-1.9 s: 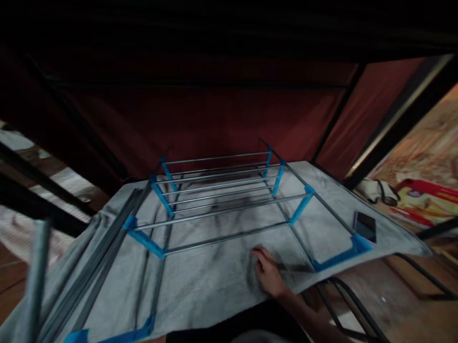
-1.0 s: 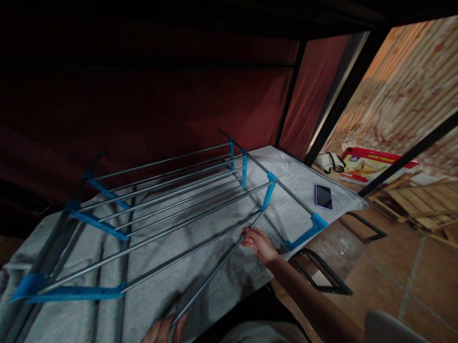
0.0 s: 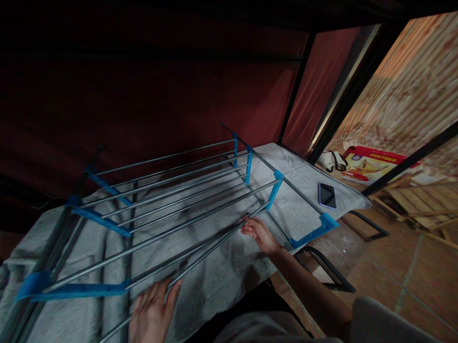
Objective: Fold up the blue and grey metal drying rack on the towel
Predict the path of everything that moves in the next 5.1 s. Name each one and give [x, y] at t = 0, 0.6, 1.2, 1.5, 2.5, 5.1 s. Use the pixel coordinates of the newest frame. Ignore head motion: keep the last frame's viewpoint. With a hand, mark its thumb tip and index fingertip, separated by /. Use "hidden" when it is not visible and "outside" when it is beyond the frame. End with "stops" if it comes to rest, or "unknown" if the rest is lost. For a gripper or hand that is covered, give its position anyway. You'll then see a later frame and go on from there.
grey metal rod: [197, 262] [195, 259] [191, 255] [189, 254] [208, 241] [211, 233]
right hand: [245, 219]/[245, 220] [244, 219]/[245, 220] [244, 218]/[242, 223] [217, 241]/[210, 239] [200, 248]/[194, 246] [159, 264]/[144, 265]

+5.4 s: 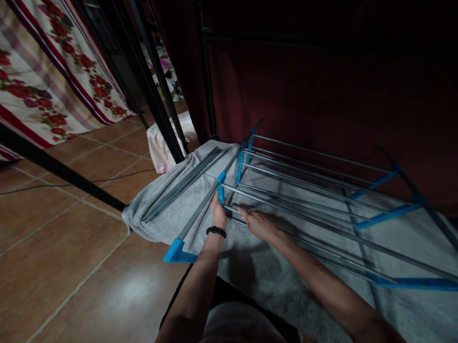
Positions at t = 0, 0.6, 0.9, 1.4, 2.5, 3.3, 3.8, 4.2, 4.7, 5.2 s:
left hand: [216, 190]/[222, 200] [216, 193]/[226, 203] [216, 194]/[227, 203] [215, 194]/[227, 204] [222, 219]/[224, 218] [224, 218]/[225, 218] [223, 216]/[225, 217] [222, 214]/[222, 213] stops
right hand: [243, 219]/[235, 209] [244, 218]/[236, 209] [243, 218]/[236, 209] [241, 218]/[235, 210] [261, 232]/[257, 226] [261, 232]/[256, 227] unknown

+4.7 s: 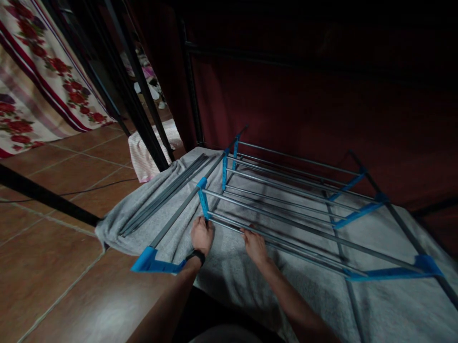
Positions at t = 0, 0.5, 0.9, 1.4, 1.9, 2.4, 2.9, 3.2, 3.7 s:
left hand: [208, 222]/[209, 221] [209, 223]/[209, 220] [211, 270]/[220, 257] [135, 240]/[141, 242] [209, 181]/[212, 176] [225, 184]/[226, 182] stops
right hand: [245, 236]/[239, 231] [243, 237]/[240, 228] [251, 265]/[242, 262] [275, 201]/[268, 200] [253, 200]/[246, 191] [240, 191]/[239, 191] [241, 189]/[239, 191] stops

